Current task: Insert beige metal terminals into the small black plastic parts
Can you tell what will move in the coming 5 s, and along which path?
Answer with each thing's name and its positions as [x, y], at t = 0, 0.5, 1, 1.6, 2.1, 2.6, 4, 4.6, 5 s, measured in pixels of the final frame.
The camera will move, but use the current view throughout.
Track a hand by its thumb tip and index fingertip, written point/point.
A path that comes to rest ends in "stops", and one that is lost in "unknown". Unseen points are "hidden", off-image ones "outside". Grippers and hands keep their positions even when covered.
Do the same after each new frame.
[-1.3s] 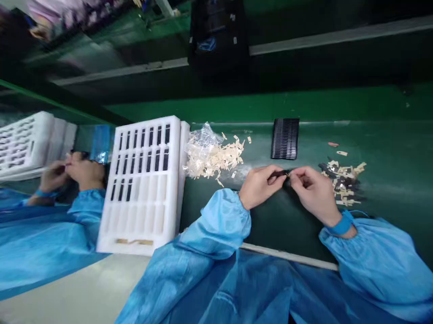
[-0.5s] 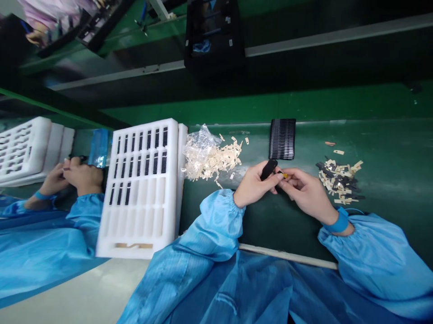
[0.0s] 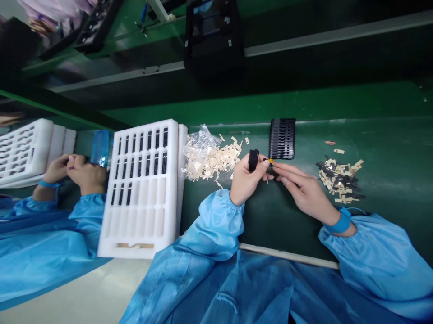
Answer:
black plastic part: [254, 160] [280, 183] [270, 160] [278, 165] [282, 168] stops
small black and gold terminal strip: [271, 166] [288, 176] [303, 161] [288, 167] stops
left hand: [270, 160]/[266, 162] [283, 184]/[280, 181] [272, 162]/[273, 171] [283, 171]/[284, 167] [285, 174]/[287, 170] stops
right hand: [284, 179]/[270, 171] [288, 173]/[291, 184] [309, 161]/[306, 162] [294, 169]/[291, 169] [294, 171]/[290, 170] [293, 173]/[286, 170] stops

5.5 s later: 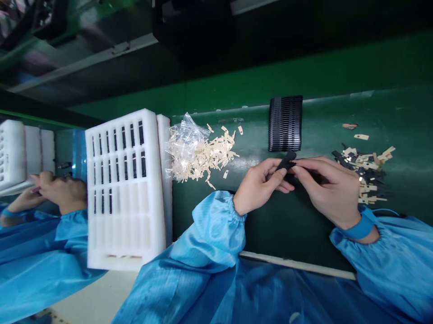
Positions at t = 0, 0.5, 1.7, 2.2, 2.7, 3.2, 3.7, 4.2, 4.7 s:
right hand: [297, 169]/[294, 166] [298, 170]/[292, 168] [299, 172]/[300, 163] [298, 171]/[300, 175] [299, 168]/[302, 173] [299, 169]/[302, 174] [299, 168]/[300, 173] [313, 169]/[316, 153] [299, 167]/[299, 156]

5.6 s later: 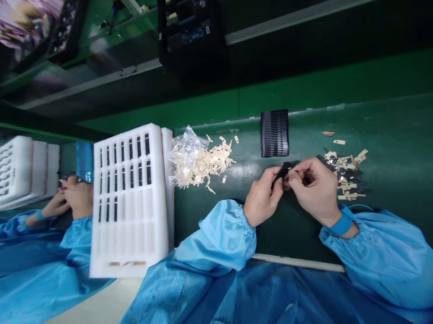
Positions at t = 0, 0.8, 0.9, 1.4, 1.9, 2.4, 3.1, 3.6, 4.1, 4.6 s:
left hand: [281, 181]/[284, 170] [280, 179]/[285, 169] [280, 179]/[285, 169] [279, 175]/[284, 171] [282, 177]/[284, 172] [281, 180]/[285, 173] [284, 176]/[281, 173] [287, 178]/[281, 179] [283, 182]/[284, 185] [281, 181]/[284, 185]
right hand: [292, 172]/[294, 175] [290, 173]/[292, 174] [290, 173]/[293, 174] [294, 169]/[299, 156] [289, 171]/[292, 171] [290, 171]/[295, 174] [290, 170]/[294, 172] [291, 168]/[298, 172] [292, 172]/[290, 173] [303, 165]/[304, 167]

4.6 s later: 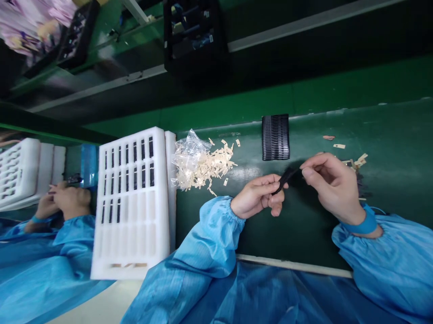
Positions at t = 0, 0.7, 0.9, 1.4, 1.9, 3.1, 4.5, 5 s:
black plastic part: [285, 179] [293, 179] [293, 178] [293, 178] [296, 189] [282, 179] [350, 82] [350, 82]
black plastic part: hidden hidden hidden hidden hidden hidden [269, 158] [280, 170]
left hand: [282, 184]/[285, 188] [284, 184]/[286, 189] [285, 184]/[285, 189] [284, 185]/[285, 188] [287, 188]/[285, 194] [280, 182]/[285, 182] [269, 160]/[267, 157] [269, 176]/[271, 178]
right hand: [303, 168]/[304, 171] [299, 169]/[299, 174] [298, 168]/[300, 173] [298, 166]/[300, 170] [293, 179]/[284, 182] [287, 176]/[279, 167] [350, 141]/[338, 133] [332, 163]/[333, 165]

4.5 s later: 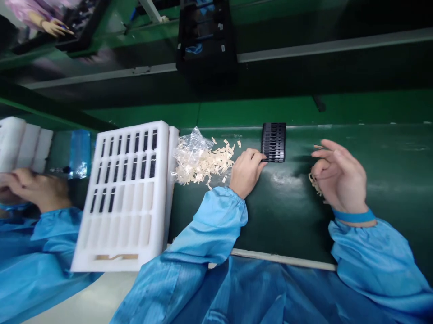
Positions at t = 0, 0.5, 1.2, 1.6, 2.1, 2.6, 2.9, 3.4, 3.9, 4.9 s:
black plastic part: [267, 160] [276, 171] [274, 171] [268, 171] [269, 177] [270, 179] [226, 151] [262, 174] [266, 178] [268, 176]
small black and gold terminal strip: hidden hidden [309, 165] [310, 163] [280, 180] [276, 184] [279, 172] [275, 176] [276, 178] [294, 176]
left hand: [267, 162]/[264, 159] [266, 176]/[267, 178] [272, 175]/[272, 173] [270, 174]/[270, 174] [273, 181]/[275, 176] [270, 183]/[272, 184] [229, 155]/[227, 160] [273, 178]/[271, 177] [273, 181]/[272, 179] [284, 180]/[277, 183]
right hand: [335, 150]/[326, 143] [320, 169]/[321, 170] [316, 167]/[317, 169] [320, 163]/[317, 161] [279, 176]/[280, 178] [277, 182]/[276, 181] [282, 174]/[283, 175] [281, 179]/[280, 177] [279, 180]/[277, 181] [299, 165]/[296, 164]

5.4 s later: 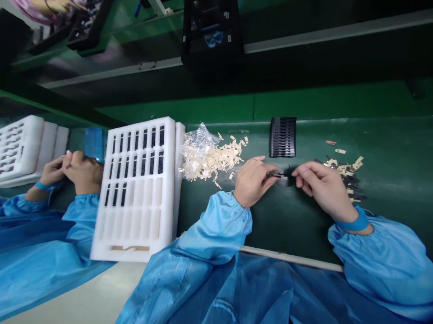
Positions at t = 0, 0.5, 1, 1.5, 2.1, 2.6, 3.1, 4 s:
black plastic part: [273, 174] [280, 176] [286, 172] stops
left hand: [280, 176]/[277, 170] [286, 182]/[282, 169] [287, 180]/[288, 173] [289, 180]/[289, 172] [288, 181]/[289, 172] [287, 181]/[288, 172] [290, 178]/[285, 174] [288, 184]/[284, 178]
right hand: [299, 168]/[294, 176] [291, 173]/[295, 176] [290, 175]/[294, 176] [290, 176]/[294, 177] [289, 176]/[293, 178] [290, 176]/[293, 178] [301, 172]/[303, 158] [295, 176]/[297, 180]

